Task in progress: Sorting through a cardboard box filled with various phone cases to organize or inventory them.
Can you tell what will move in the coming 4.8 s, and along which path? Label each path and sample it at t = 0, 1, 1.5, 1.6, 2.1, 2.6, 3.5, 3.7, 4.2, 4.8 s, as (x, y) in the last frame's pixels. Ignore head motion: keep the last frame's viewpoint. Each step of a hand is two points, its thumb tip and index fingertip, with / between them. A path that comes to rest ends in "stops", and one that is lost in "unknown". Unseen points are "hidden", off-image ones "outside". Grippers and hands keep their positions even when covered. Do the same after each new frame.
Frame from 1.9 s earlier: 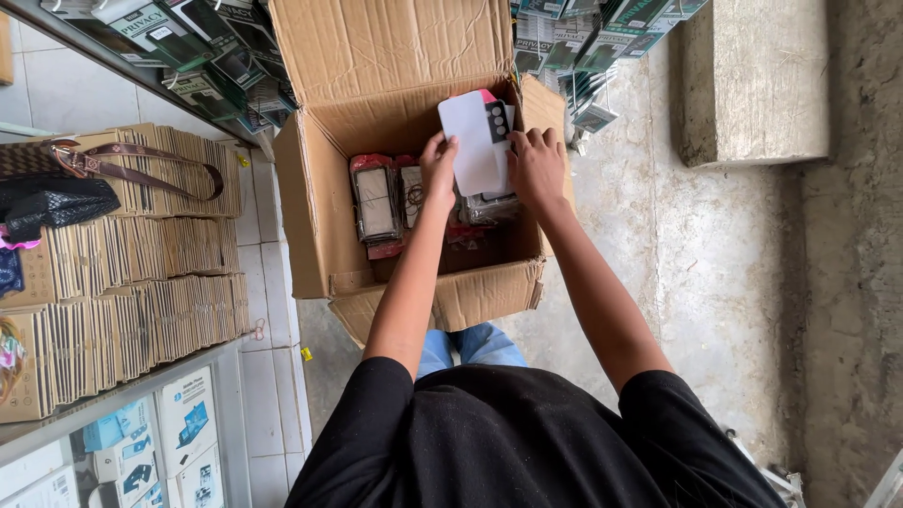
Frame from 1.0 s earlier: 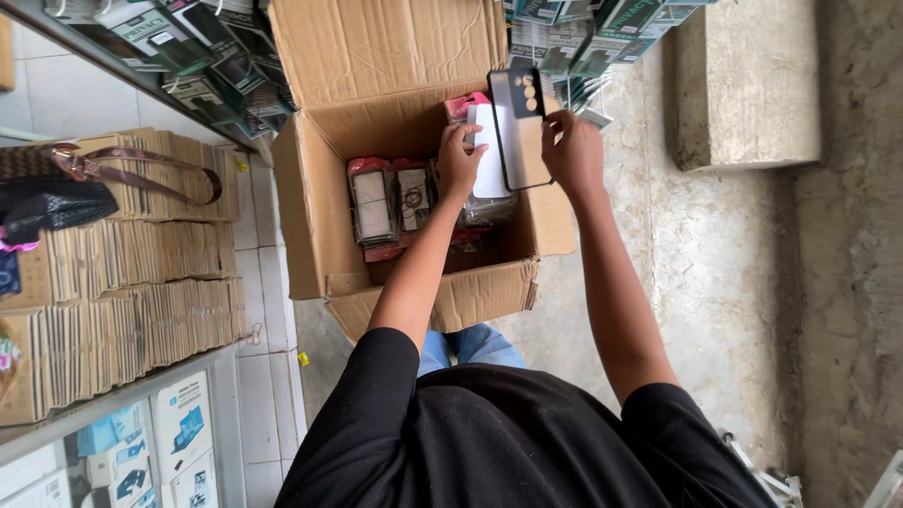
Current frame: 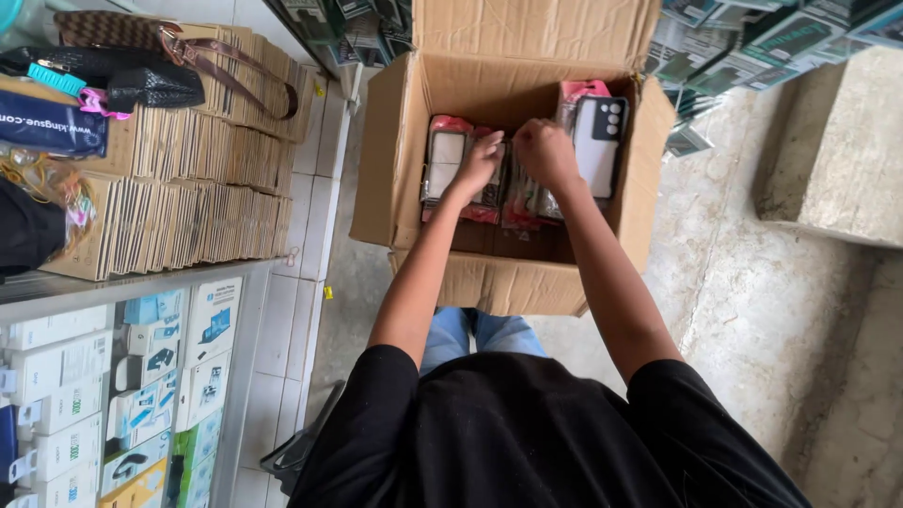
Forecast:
black-edged clear phone case: (598, 147) (598, 147) (598, 147) (598, 147) (598, 147) (598, 147) (625, 142) (626, 144) (627, 154) (611, 140)
left hand: (506, 149)/(506, 128) (402, 154)/(402, 143) (423, 153)/(422, 143) (433, 164)/(432, 156) (454, 195)/(448, 157) (458, 161)/(451, 136) (597, 157)/(599, 118) (592, 166)/(598, 123) (595, 169)/(596, 119) (502, 182)/(498, 158)
right hand: (521, 132)/(523, 132) (432, 145)/(431, 126) (448, 143)/(439, 142) (457, 140)/(444, 133) (452, 135)/(450, 125) (462, 133)/(463, 131) (646, 165)/(646, 137) (623, 175)/(639, 131) (634, 165)/(663, 124) (529, 166)/(518, 136)

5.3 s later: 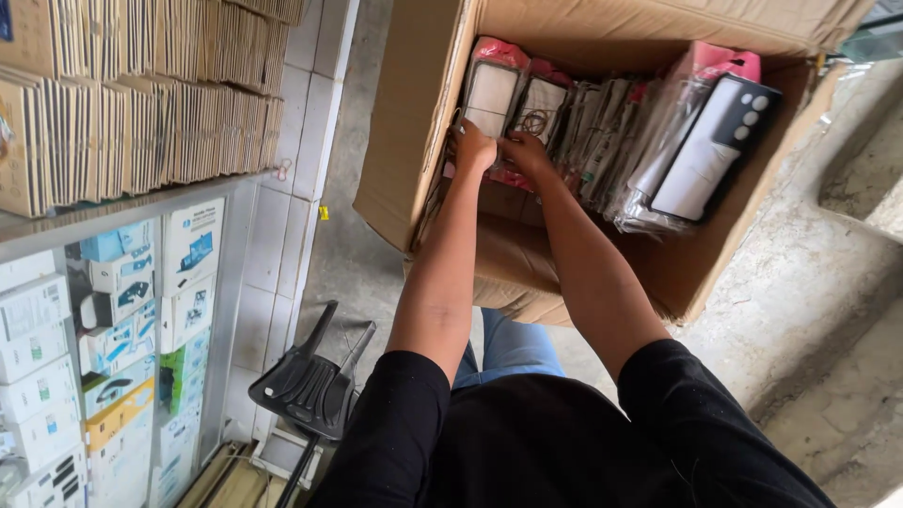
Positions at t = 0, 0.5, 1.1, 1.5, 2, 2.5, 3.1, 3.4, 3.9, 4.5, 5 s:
bundle of packaged phone cases: (491, 99) (505, 114) (488, 93) (531, 120) (582, 154) (505, 93) (493, 105) (526, 132) (581, 157) (551, 109) (502, 95)
green rubber band: (488, 111) (502, 112) (486, 112) (511, 159) (556, 242) (564, 252) (586, 266) (654, 239) (654, 196) (655, 154) (655, 154)
left hand: (489, 135)/(459, 116) (479, 137)/(465, 124) (466, 116)/(493, 105) (516, 135)/(558, 146) (586, 191)/(614, 184) (507, 103)/(516, 87) (463, 98)/(474, 89) (518, 117)/(567, 113) (591, 134)/(606, 132) (528, 95)/(545, 92) (474, 158)/(479, 133)
right hand: (499, 142)/(504, 134) (500, 120)/(500, 125) (508, 122)/(496, 114) (538, 227)/(542, 221) (513, 305)/(561, 263) (538, 291)/(573, 292) (561, 283)/(589, 294) (641, 250)/(659, 263) (663, 164)/(661, 161) (546, 162)/(567, 126) (507, 104)/(533, 83)

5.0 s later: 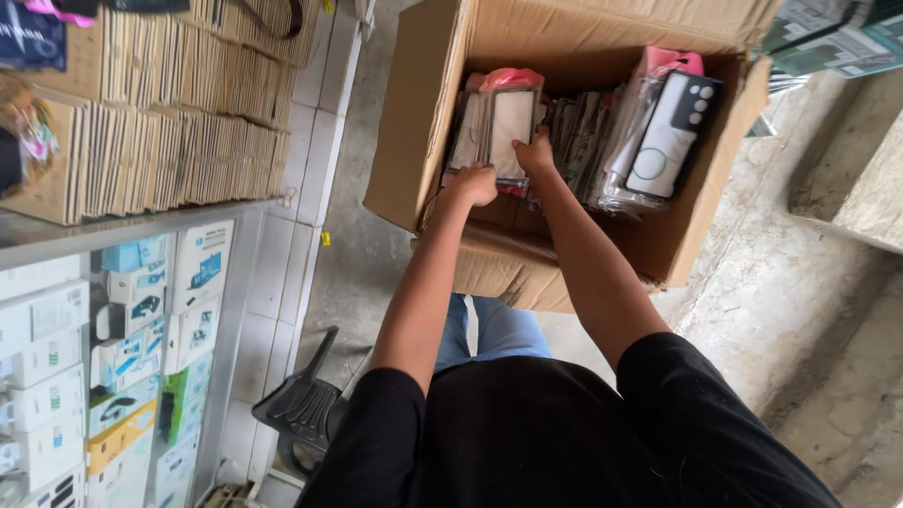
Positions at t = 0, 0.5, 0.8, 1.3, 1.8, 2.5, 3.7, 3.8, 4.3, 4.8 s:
bundle of packaged phone cases: (508, 130) (489, 135) stops
black-edged clear phone case: hidden hidden (502, 134) (577, 114) (573, 174) (516, 159) (537, 147) (543, 158) (532, 163) (603, 173)
clear plastic sleeve with pink header: hidden hidden (499, 129) (569, 87) (563, 131) (508, 140) (515, 85) (518, 92) (518, 115) (536, 134)
white foam insert: hidden hidden (502, 134) (578, 110) (573, 172) (516, 159) (537, 147) (543, 158) (532, 163) (603, 173)
left hand: (487, 183)/(490, 163) (477, 194)/(474, 177) (496, 130)/(473, 128) (577, 117)/(622, 86) (566, 164)/(620, 138) (509, 138)/(550, 108) (534, 159)/(575, 73) (546, 172)/(583, 88) (532, 173)/(560, 116) (470, 138)/(472, 79)
right hand: (512, 139)/(534, 119) (499, 143)/(519, 138) (515, 133)/(522, 134) (623, 183)/(639, 150) (612, 242)/(617, 220) (581, 304)/(597, 292) (579, 231)/(582, 206) (596, 211)/(587, 183) (602, 204)/(588, 192) (660, 212)/(667, 209)

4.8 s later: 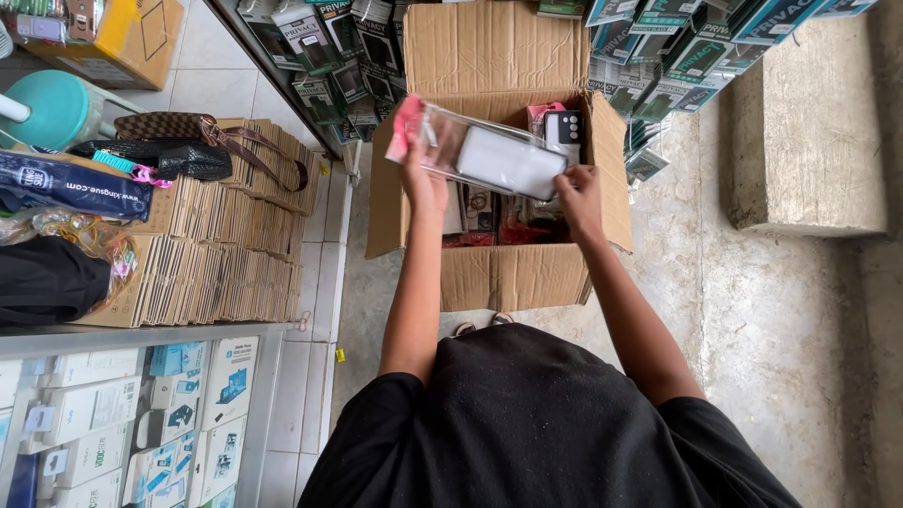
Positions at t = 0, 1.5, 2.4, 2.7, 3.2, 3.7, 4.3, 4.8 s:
black-edged clear phone case: (511, 162) (612, 156) (618, 164) (625, 164) (513, 161) (433, 198) (437, 199) (513, 184)
clear plastic sleeve with pink header: (459, 145) (570, 142) (568, 152) (575, 150) (566, 155) stops
white foam insert: (511, 162) (614, 153) (621, 159) (628, 160) (514, 160) (433, 199) (458, 200) (584, 144)
left hand: (408, 131)/(406, 111) (568, 123)/(574, 91) (587, 162)/(592, 130) (588, 153)/(600, 119) (505, 168)/(522, 153) (413, 207)/(447, 187) (428, 199)/(453, 191) (515, 181)/(505, 170)
right hand: (556, 177)/(561, 175) (615, 196)/(640, 172) (617, 199)/(640, 184) (624, 201)/(647, 186) (530, 214)/(545, 179) (443, 240)/(452, 202) (476, 219)/(483, 213) (576, 172)/(578, 153)

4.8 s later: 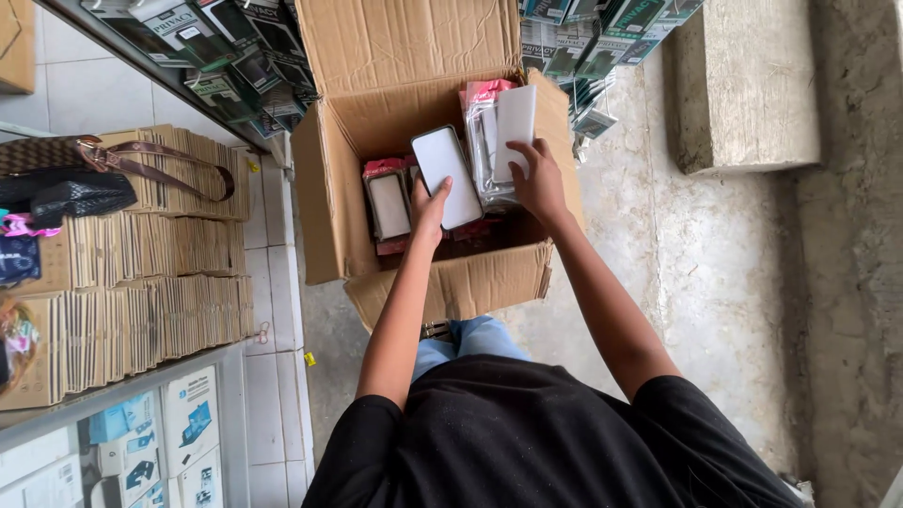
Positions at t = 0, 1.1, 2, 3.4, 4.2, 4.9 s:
black-edged clear phone case: (447, 178) (435, 175) (394, 188) (404, 185) (417, 195) (399, 202)
white foam insert: (515, 133) (481, 172) stops
white protective film sheet: (447, 178) (435, 177) (392, 190) (402, 188) (415, 216) (377, 213)
left hand: (449, 176)/(437, 162) (436, 176)/(426, 162) (399, 193)/(381, 192) (386, 183)/(385, 189) (390, 196)/(395, 171) (356, 191)/(409, 165)
right hand: (512, 163)/(510, 141) (450, 187)/(447, 149) (392, 162)/(390, 154) (405, 172)/(404, 132) (415, 173)/(416, 163) (413, 184)/(402, 133)

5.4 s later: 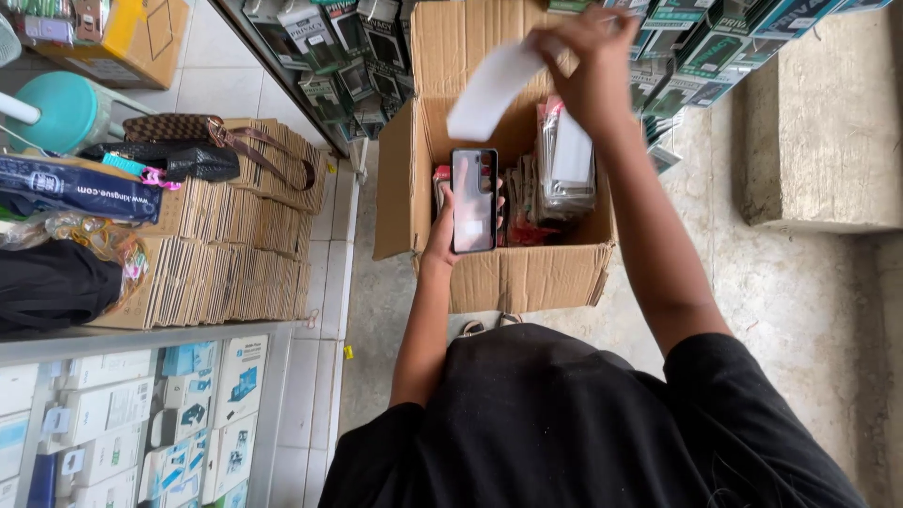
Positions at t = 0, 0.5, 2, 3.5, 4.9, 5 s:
black-edged clear phone case: (474, 200) (476, 148) (535, 142) (568, 109) stops
white protective film sheet: (490, 90) (495, 183) (568, 130) stops
left hand: (444, 183)/(485, 169) (454, 156)/(492, 144) (519, 139)/(524, 145) (476, 201)/(461, 198) (459, 144)/(466, 128) (460, 140)/(483, 126)
right hand: (543, 48)/(535, 40) (488, 149)/(485, 139) (600, 98)/(597, 68) (488, 209)/(493, 201) (504, 152)/(499, 132) (507, 163)/(501, 142)

